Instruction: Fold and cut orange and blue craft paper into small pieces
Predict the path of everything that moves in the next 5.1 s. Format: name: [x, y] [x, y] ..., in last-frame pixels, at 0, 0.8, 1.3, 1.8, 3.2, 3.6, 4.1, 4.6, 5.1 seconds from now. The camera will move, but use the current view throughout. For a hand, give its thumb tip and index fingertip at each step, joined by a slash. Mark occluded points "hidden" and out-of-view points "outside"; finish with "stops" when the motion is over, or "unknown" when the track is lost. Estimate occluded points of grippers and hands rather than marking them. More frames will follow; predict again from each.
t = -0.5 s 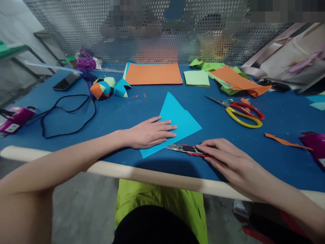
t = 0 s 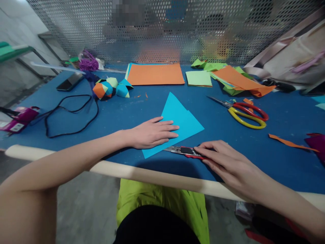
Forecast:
large blue paper sheet: [176, 119] [176, 119] [177, 119] [177, 119] [171, 122] [171, 124] [173, 110] [174, 124] [174, 124]
blue paper strip: hidden hidden hidden hidden hidden hidden [173, 134] [251, 64] [240, 75]
red and black utility knife: [187, 152] [181, 156] [177, 156] [175, 158] [223, 115] [211, 103] [219, 103] stops
right hand: [207, 159]/[192, 151] [200, 164]/[184, 155] [197, 164]/[182, 157] [194, 165]/[178, 156] [229, 122]/[227, 119] [220, 108]/[215, 107] [195, 105]/[180, 100] [263, 60]/[268, 55] [252, 70]/[254, 69]

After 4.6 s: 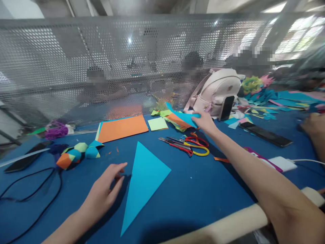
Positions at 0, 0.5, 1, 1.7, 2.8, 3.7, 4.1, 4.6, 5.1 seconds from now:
large blue paper sheet: [144, 178] [144, 178] [144, 178] [146, 179] [150, 176] [148, 166] [144, 157] [140, 160] [139, 170]
blue paper strip: [183, 117] [182, 120] [180, 120] stops
left hand: [121, 176]/[129, 165] [127, 183]/[136, 174] [125, 186]/[135, 177] [130, 198]/[139, 186] [139, 217]/[144, 193] [122, 177]/[126, 181] [118, 169]/[117, 170] [120, 165]/[119, 163] [121, 164]/[121, 162]
right hand: [187, 115]/[188, 111] [187, 117]/[188, 115] [187, 120]/[188, 115] [157, 161]/[154, 154] [159, 159]/[156, 154] [160, 152]/[157, 148] [158, 145]/[157, 144] [156, 161]/[153, 152] [154, 159]/[154, 154]

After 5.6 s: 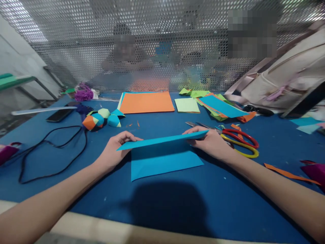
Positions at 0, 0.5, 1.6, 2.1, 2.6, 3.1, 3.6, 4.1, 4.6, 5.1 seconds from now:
large blue paper sheet: [164, 153] [166, 156] [165, 157] [168, 156] [168, 157] [168, 157] [169, 159] [169, 153] stops
left hand: [141, 143]/[134, 142] [137, 152]/[143, 147] [136, 176]/[145, 176] [138, 176]/[145, 178] [134, 174]/[143, 178] [136, 175]/[143, 179] [139, 184]/[140, 182] [136, 171]/[139, 171] [135, 169]/[139, 169] [134, 168]/[140, 168]
right hand: [185, 142]/[187, 137] [189, 147]/[187, 146] [200, 161]/[192, 161] [205, 159]/[201, 164] [206, 163]/[207, 167] [206, 165]/[207, 170] [206, 167]/[206, 171] [202, 164]/[202, 168] [204, 162]/[204, 168] [204, 162]/[203, 168]

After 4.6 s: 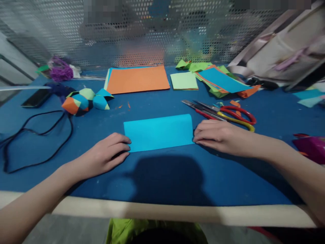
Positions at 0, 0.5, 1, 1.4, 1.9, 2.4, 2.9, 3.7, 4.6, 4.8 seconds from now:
left hand: [126, 153]/[130, 153] [126, 152]/[132, 151] [125, 150]/[132, 152] [125, 149]/[132, 152] [126, 152]/[131, 153] [127, 150]/[130, 153] [154, 171]/[152, 149] [165, 167]/[152, 148] [164, 166]/[157, 145] [162, 166]/[157, 145]
right hand: [197, 141]/[197, 147] [198, 141]/[196, 147] [204, 139]/[196, 146] [204, 140]/[196, 147] [203, 141]/[198, 149] [201, 143]/[194, 150] [203, 143]/[193, 149] [203, 142]/[196, 149] stops

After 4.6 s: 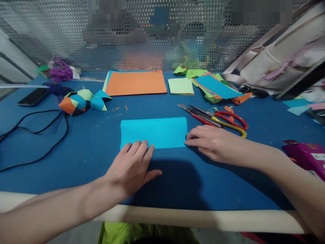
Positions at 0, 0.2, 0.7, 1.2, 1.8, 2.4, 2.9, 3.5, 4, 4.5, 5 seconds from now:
left hand: [158, 168]/[152, 147] [156, 168]/[152, 148] [155, 169]/[152, 149] [157, 168]/[155, 148] [156, 166]/[156, 148] [155, 167]/[155, 148] [154, 166]/[154, 148] [165, 173]/[156, 150] [181, 187]/[172, 145] stops

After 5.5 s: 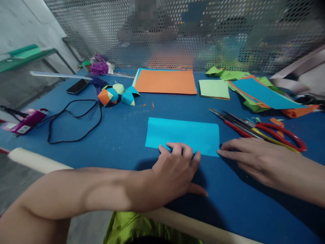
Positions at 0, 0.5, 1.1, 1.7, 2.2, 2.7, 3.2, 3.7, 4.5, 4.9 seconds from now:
large blue paper sheet: [183, 136] [179, 134] [179, 134] [179, 134] [180, 135] [180, 134] [179, 134] [179, 128] [173, 137] [174, 140]
left hand: [205, 195]/[195, 153] [202, 193]/[192, 150] [204, 196]/[195, 153] [205, 201]/[195, 154] [207, 201]/[201, 152] [204, 195]/[191, 148] [205, 197]/[195, 152] [208, 200]/[195, 152] [214, 203]/[198, 152] [214, 203]/[198, 153]
right hand: [235, 156]/[215, 157] [235, 155]/[215, 156] [220, 159]/[199, 135] [198, 147]/[185, 122] [225, 124]/[187, 118] [232, 121]/[204, 125] [222, 154]/[207, 159] [170, 142]/[148, 144] [166, 140]/[148, 135] [162, 147]/[147, 131]

